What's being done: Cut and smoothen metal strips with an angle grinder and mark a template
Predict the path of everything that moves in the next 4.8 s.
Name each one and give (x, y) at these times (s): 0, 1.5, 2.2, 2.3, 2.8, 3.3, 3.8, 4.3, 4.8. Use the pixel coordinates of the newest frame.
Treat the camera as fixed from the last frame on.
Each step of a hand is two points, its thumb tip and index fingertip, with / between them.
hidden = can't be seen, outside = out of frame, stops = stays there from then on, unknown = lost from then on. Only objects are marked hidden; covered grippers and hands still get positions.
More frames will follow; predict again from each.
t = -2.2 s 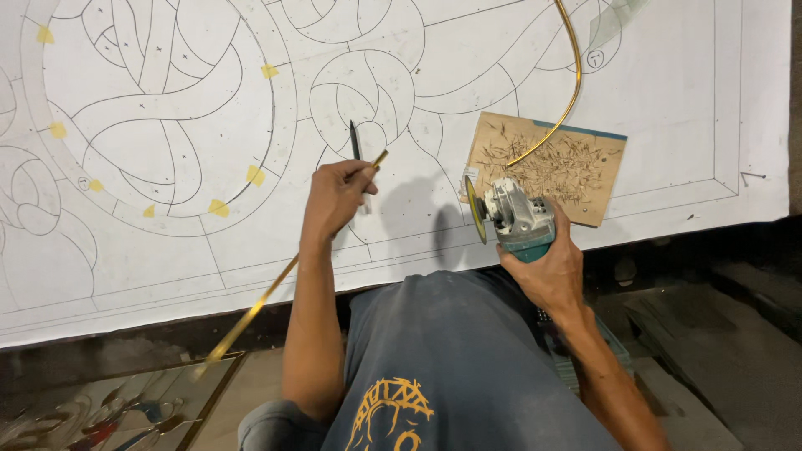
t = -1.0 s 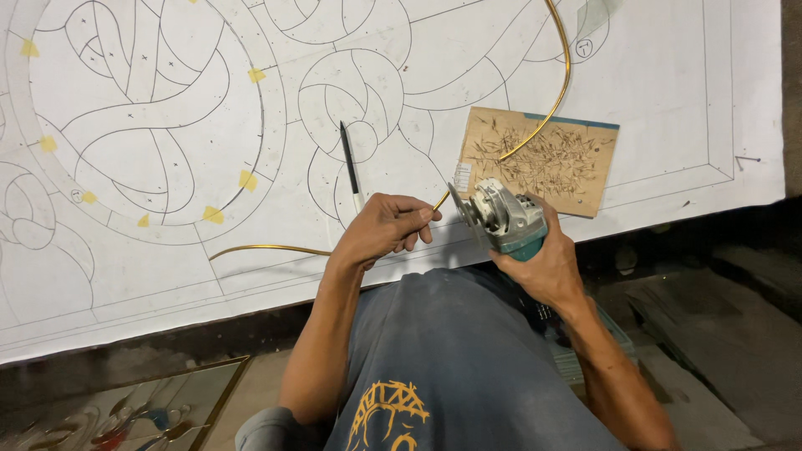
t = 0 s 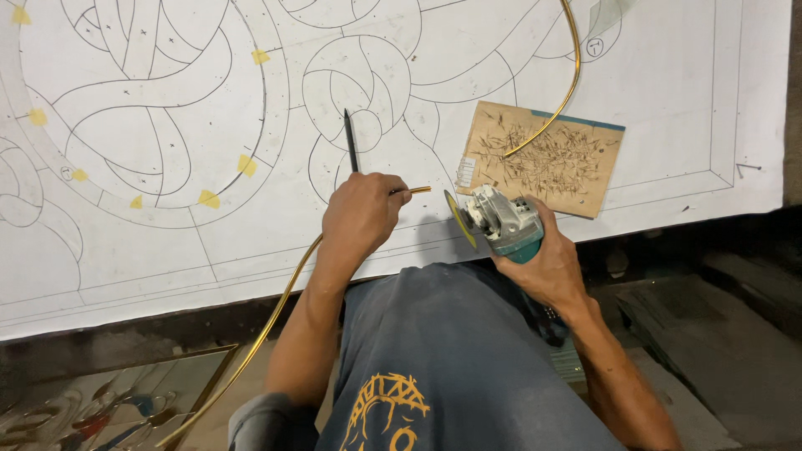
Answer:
angle grinder: (505, 225) (499, 226) (504, 223) (506, 219) (504, 220) (504, 221) (506, 219) (516, 219) (567, 217)
S-curved brass strip: (296, 276) (296, 277) (305, 245) (314, 234) (328, 234) (313, 211) (320, 212) (309, 205) (303, 208)
left hand: (401, 200)/(406, 198) (402, 202)/(408, 198) (400, 196)/(406, 193) (397, 194)/(408, 186) (405, 193)/(416, 187) (408, 194)/(417, 192) (411, 200)/(420, 196) (374, 193)/(386, 190) (438, 216)/(426, 182)
right hand: (488, 254)/(529, 193) (483, 255)/(521, 193) (488, 254)/(529, 195) (491, 251)/(533, 192) (488, 250)/(531, 185) (485, 251)/(529, 188) (486, 251)/(530, 188) (492, 247)/(545, 195) (548, 221)/(594, 178)

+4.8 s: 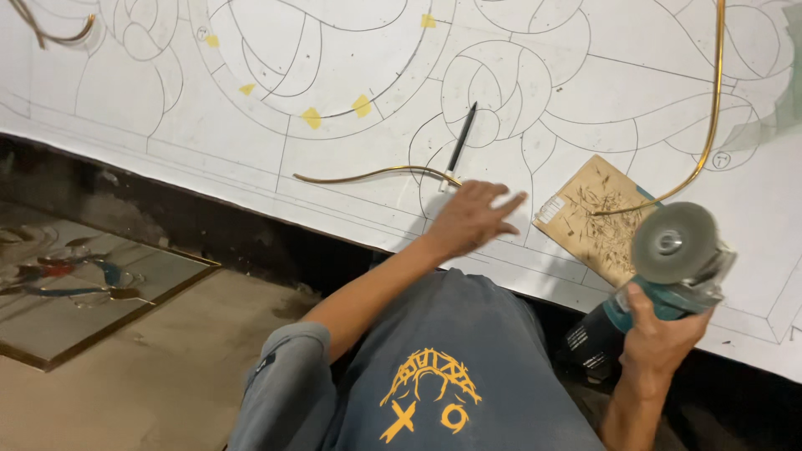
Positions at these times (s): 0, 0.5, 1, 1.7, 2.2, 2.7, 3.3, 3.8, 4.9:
angle grinder: (652, 291) (751, 305) (781, 305) (776, 302) (754, 307) (713, 326) (722, 325) hidden hidden
S-curved brass strip: (386, 170) (386, 170) (386, 170) (388, 176) (348, 128) (303, 45) (311, 20) (305, 3) outside
left hand: (517, 235)/(526, 200) (620, 314)/(682, 304) (585, 285)/(598, 246) (361, 186)/(369, 179) (307, 150)/(326, 135) (273, 68)/(287, 59) (269, 41)/(288, 35) outside/(292, 4) outside
right hand: (632, 286)/(696, 268) (783, 307)/(752, 285) outside/(758, 274) outside/(746, 273) (727, 301)/(750, 322) (726, 293)/(713, 304) (736, 301)/(712, 319) (491, 281)/(514, 301) (382, 199)/(396, 196)

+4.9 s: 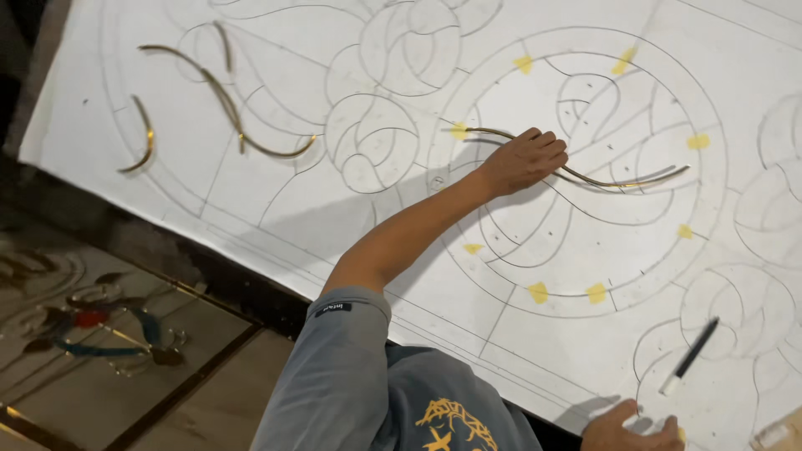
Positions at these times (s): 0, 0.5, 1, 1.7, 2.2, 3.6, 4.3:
S-curved brass strip: (573, 173) (327, 76) (261, 30) (280, 29) (295, 40) hidden hidden
long hooked brass strip: outside outside outside outside outside outside (589, 358)
left hand: (542, 150)/(546, 164) (310, 64)/(313, 57) (238, 28)/(247, 15) (287, 52)/(289, 18) (315, 250)/(298, 232) (387, 403)/(358, 390) (453, 365)/(450, 347)

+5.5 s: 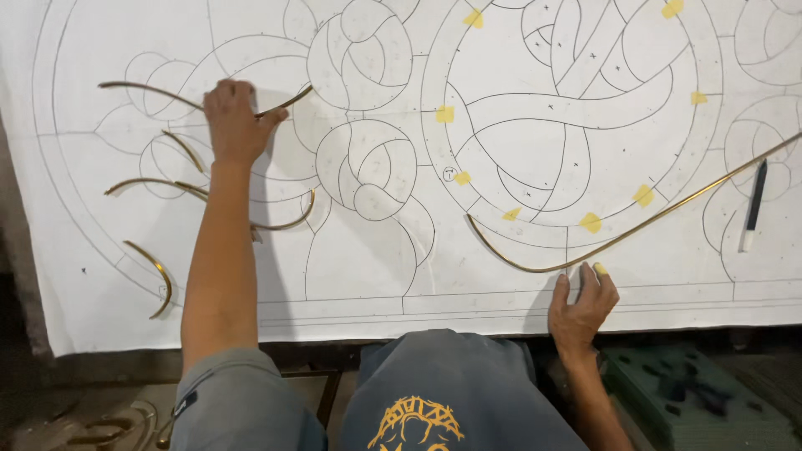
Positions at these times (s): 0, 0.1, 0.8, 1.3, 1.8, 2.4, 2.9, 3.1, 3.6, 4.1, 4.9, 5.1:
S-curved brass strip: (207, 109) (210, 108) (145, 220) stops
long hooked brass strip: (652, 220) (647, 222) (617, 244) (644, 220) (667, 204) (659, 174) (633, 142) (634, 141) (635, 147) (633, 150) (623, 155) (623, 159)
left hand: (286, 112)/(253, 99) (266, 120)/(242, 121) (185, 225)/(171, 223) (233, 248)/(211, 236) (358, 257)/(345, 238) (443, 240)/(432, 213) (523, 208)/(520, 167) (524, 205)/(522, 167) (526, 198)/(524, 165) (527, 193)/(523, 163) (517, 193)/(513, 164) (519, 196)/(515, 167)
right hand: (565, 276)/(586, 266) (562, 275)/(583, 265) (565, 279)/(584, 270) (579, 258)/(575, 258) (585, 238)/(584, 244) (596, 202)/(594, 206) (592, 176)/(592, 176) (588, 178)/(591, 175) (580, 177)/(590, 178) (579, 174)/(587, 177) (573, 172)/(577, 173) (575, 177)/(580, 176)

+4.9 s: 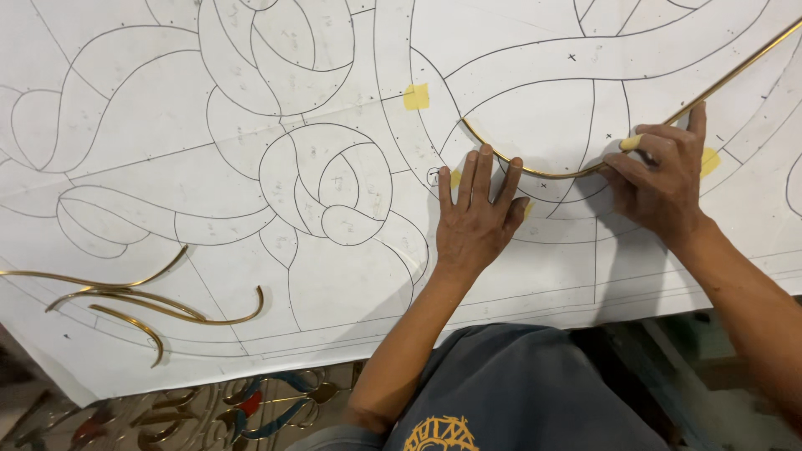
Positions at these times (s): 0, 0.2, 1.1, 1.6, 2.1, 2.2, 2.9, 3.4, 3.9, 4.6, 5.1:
left hand: (526, 195)/(517, 160) (528, 196)/(520, 162) (528, 195)/(523, 162) (530, 192)/(521, 162) (505, 188)/(483, 164) (500, 188)/(479, 163) (501, 164)/(499, 141) (501, 164)/(500, 141) (520, 190)/(510, 157) stops

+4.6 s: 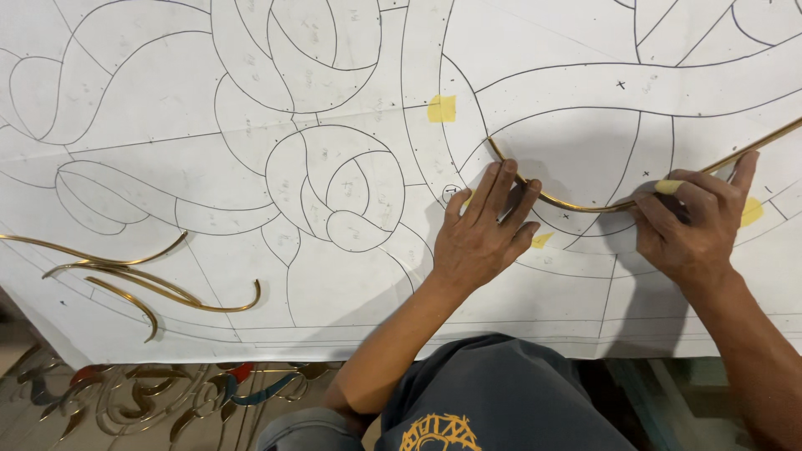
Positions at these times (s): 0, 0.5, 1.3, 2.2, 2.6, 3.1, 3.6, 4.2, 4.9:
long hooked brass strip: (714, 167) (721, 168) (727, 171) (698, 194) (703, 178) (700, 169) (692, 176) stops
black marker pen with white cap: hidden hidden outside outside (616, 213) (547, 193) (542, 199) stops
left hand: (538, 218)/(537, 182) (542, 217)/(541, 182) (559, 250)/(565, 194) (555, 249)/(563, 197) (544, 249)/(553, 196) (540, 239)/(525, 182) (532, 239)/(519, 186) stops
right hand: (640, 193)/(637, 202) (640, 193)/(640, 197) (649, 190)/(659, 202) outside (590, 196)/(595, 175) (506, 159)/(521, 158) (514, 158)/(525, 171) (510, 157)/(522, 171) (507, 159)/(519, 171)

